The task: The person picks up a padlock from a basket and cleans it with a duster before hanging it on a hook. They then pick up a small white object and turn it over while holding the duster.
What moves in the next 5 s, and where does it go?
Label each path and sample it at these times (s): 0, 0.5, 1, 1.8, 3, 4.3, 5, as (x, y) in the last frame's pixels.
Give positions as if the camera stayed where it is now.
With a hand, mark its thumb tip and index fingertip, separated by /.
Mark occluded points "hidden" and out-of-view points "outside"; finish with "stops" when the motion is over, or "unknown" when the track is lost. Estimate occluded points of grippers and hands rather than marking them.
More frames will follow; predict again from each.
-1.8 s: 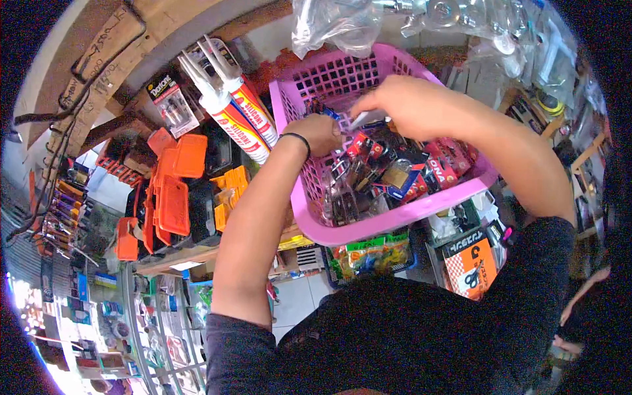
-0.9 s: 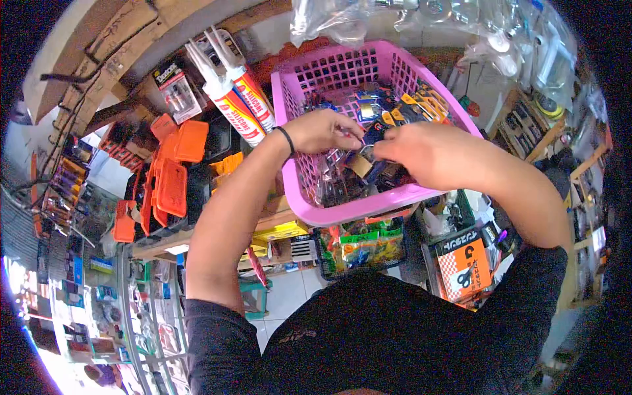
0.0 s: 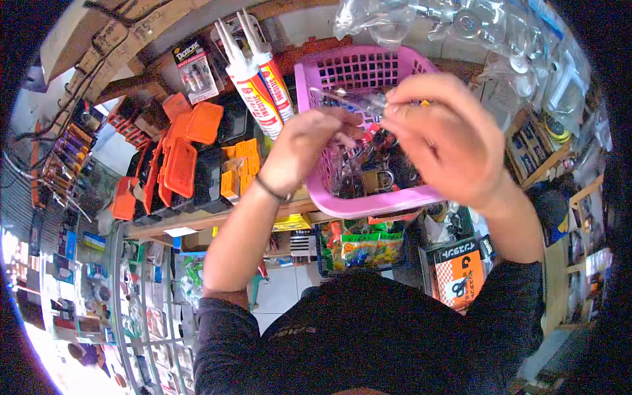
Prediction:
brass padlock in dark blue card pack: (355, 102) (236, 264) (230, 304) (230, 326) hidden (208, 325) (199, 322)
black feather duster with pink handle: (263, 267) (263, 267) (263, 267) (225, 300) (231, 326) (239, 332) (231, 320)
left hand: (339, 119)/(354, 126) (206, 266)/(244, 238) (207, 301)/(230, 284) (214, 326)/(231, 313) (194, 324)/(199, 309) (195, 330)/(201, 313) (188, 325)/(194, 308)
right hand: (398, 130)/(399, 119) (278, 307)/(261, 294) (276, 265)/(276, 269) (279, 323)/(279, 323) (294, 339)/(304, 333) (303, 339)/(312, 335) (295, 342)/(307, 338)

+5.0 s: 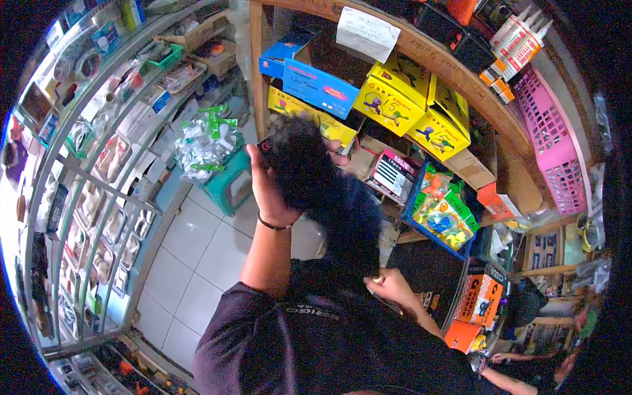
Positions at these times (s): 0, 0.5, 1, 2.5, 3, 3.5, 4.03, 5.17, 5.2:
brass padlock in dark blue card pack: (276, 153) (256, 168) (293, 167) (325, 151) (282, 144) (176, 179) (98, 247) (81, 318) (80, 329)
black feather duster with pink handle: (324, 193) (316, 199) (338, 199) (307, 227) (303, 210) (255, 193) (196, 225) (169, 295) (154, 274)
left hand: (243, 146)/(306, 120) (234, 156)/(294, 135) (263, 141)/(311, 123) (290, 137)/(345, 134) (248, 141)/(300, 123) (146, 182)/(197, 128) (82, 267)/(91, 199) (73, 342)/(60, 285) (74, 345)/(59, 290)
right hand: (365, 282)/(379, 284) (360, 285)/(375, 285) (367, 289)/(374, 289) (357, 294)/(365, 294) (352, 282)/(366, 283) (332, 270)/(350, 266) (295, 268)/(316, 253) (268, 291)/(281, 274) (267, 290)/(281, 273)

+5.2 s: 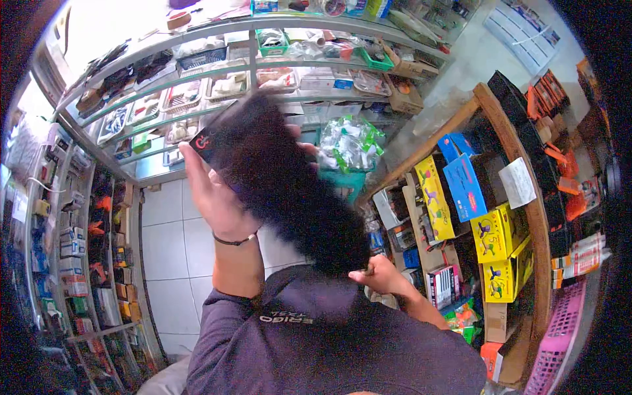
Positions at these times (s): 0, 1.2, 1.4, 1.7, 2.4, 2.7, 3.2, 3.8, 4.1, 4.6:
brass padlock in dark blue card pack: (217, 143) (232, 148) (211, 160) (210, 143) (235, 137) (250, 139) (289, 113) (264, 98) (336, 131) (458, 187)
black feather duster with pink handle: (286, 188) (269, 221) (302, 179) (284, 196) (306, 181) (321, 175) (342, 169) (297, 186) (300, 215) (391, 238)
left hand: (185, 141)/(246, 100) (169, 151)/(241, 100) (162, 157)/(240, 101) (172, 151)/(242, 98) (209, 136)/(269, 98) (222, 133)/(286, 96) (263, 109)/(333, 89) (210, 114)/(295, 72) (276, 113)/(368, 93) (435, 182)/(477, 175)
right hand: (351, 278)/(366, 276) (347, 285)/(366, 281) (346, 281)/(362, 280) (348, 282)/(361, 280) (355, 282)/(369, 279) (357, 280)/(369, 276) (367, 273)/(381, 274) (364, 271)/(380, 268) (375, 284)/(388, 279) (402, 324)/(413, 327)

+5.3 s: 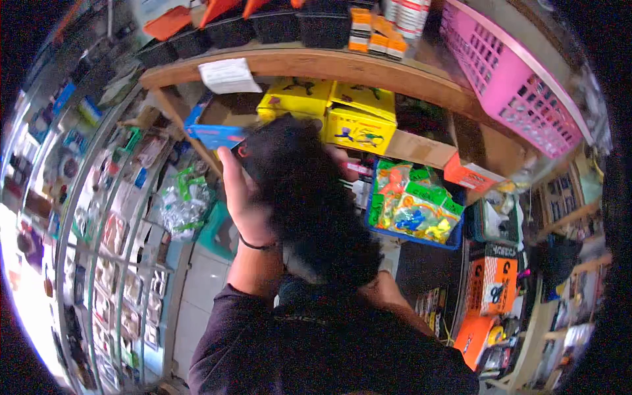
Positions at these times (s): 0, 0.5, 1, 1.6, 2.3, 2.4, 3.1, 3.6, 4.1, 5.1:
brass padlock in dark blue card pack: (255, 148) (310, 96) (271, 75) (284, 96) (302, 107) (307, 108) (295, 121) (326, 142) (350, 149) (399, 164)
black feather duster with pink handle: (314, 205) (314, 190) (288, 182) (285, 202) (360, 184) (282, 207) (359, 173) (368, 181) (356, 222) (366, 219)
left hand: (219, 147)/(299, 113) (251, 88)/(335, 77) (231, 60)/(300, 53) (255, 74)/(324, 78) (280, 80)/(341, 85) (278, 83)/(341, 86) (273, 96)/(320, 92) (309, 112)/(355, 118) (344, 142)/(388, 144) (366, 135)/(415, 143)
right hand: (359, 288)/(361, 285) (351, 268)/(363, 273) (325, 252)/(338, 257) (329, 273)/(339, 279) (337, 284)/(347, 289) (334, 283)/(346, 287) (328, 277)/(342, 288) (346, 288)/(359, 301) (374, 306)/(382, 314) (376, 309)/(387, 318)

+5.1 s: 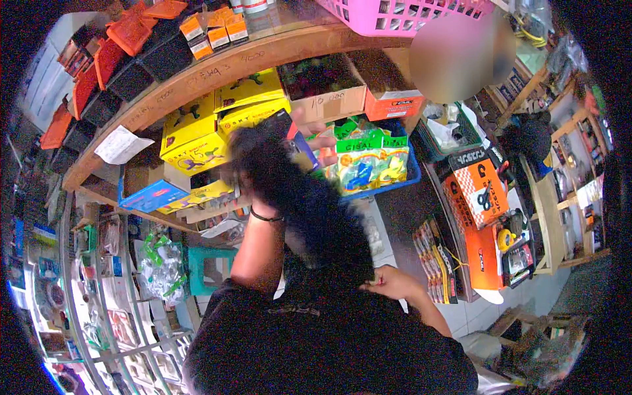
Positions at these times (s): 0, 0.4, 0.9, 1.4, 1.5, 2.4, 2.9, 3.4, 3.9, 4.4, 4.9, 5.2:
brass padlock in dark blue card pack: (288, 141) (278, 150) (255, 142) (276, 147) (254, 168) (250, 158) (267, 158) (285, 157) (285, 162) (286, 168) (343, 131) (326, 110)
black feather duster with pink handle: (306, 202) (336, 171) (315, 182) (289, 207) (312, 180) (309, 181) (300, 192) (289, 216) (311, 194) (343, 186) (339, 210) (336, 201)
left hand: (241, 133)/(295, 111) (243, 128)/(293, 105) (225, 135)/(291, 104) (219, 145)/(290, 117) (209, 153)/(270, 117) (217, 147)/(291, 114) (223, 143)/(282, 113) (230, 150)/(296, 122) (226, 151)/(300, 122) (244, 145)/(320, 117) (280, 116)/(363, 111) (271, 94)/(348, 91)
right hand: (361, 281)/(379, 284) (365, 277)/(379, 279) (362, 271)/(371, 273) (346, 272)/(349, 271) (345, 271)/(347, 271) (350, 270)/(350, 265) (357, 271)/(362, 272) (356, 278)/(361, 277) (358, 282)/(368, 279) (369, 282)/(380, 282) (381, 280)/(389, 282) (371, 276)/(381, 279)

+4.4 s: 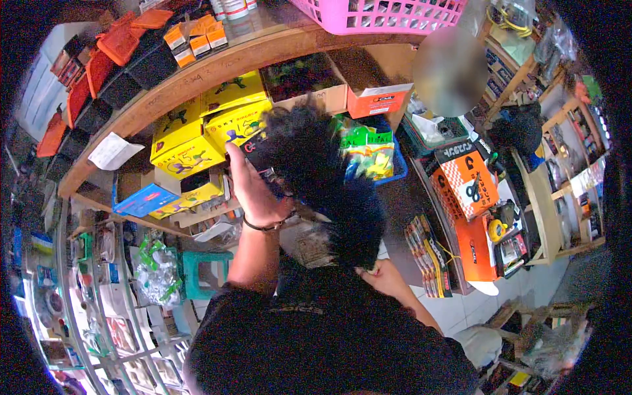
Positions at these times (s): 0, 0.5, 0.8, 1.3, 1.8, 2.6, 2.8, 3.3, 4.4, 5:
brass padlock in dark blue card pack: (263, 164) (316, 127) (300, 108) (256, 104) (208, 108) (251, 168) (252, 177) (255, 199) hidden (234, 184)
black feather duster with pink handle: (328, 183) (325, 207) (322, 198) (285, 188) (286, 175) (283, 223) (303, 204) (320, 194) (276, 215) (277, 231)
left hand: (223, 144)/(293, 115) (257, 116)/(336, 107) (249, 96)/(322, 89) (214, 90)/(277, 84) (183, 102)/(235, 88) (195, 173)/(265, 140) (203, 183)/(261, 148) (207, 191)/(272, 142) (163, 210)/(216, 164) (192, 184)/(233, 154)
right hand: (358, 277)/(369, 277) (369, 275)/(377, 277) (359, 271)/(370, 274) (309, 262)/(318, 269) (303, 251)/(314, 255) (352, 272)/(360, 270) (359, 274)/(369, 272) (367, 275)/(382, 276) (348, 278)/(359, 274) (349, 282)/(356, 282)

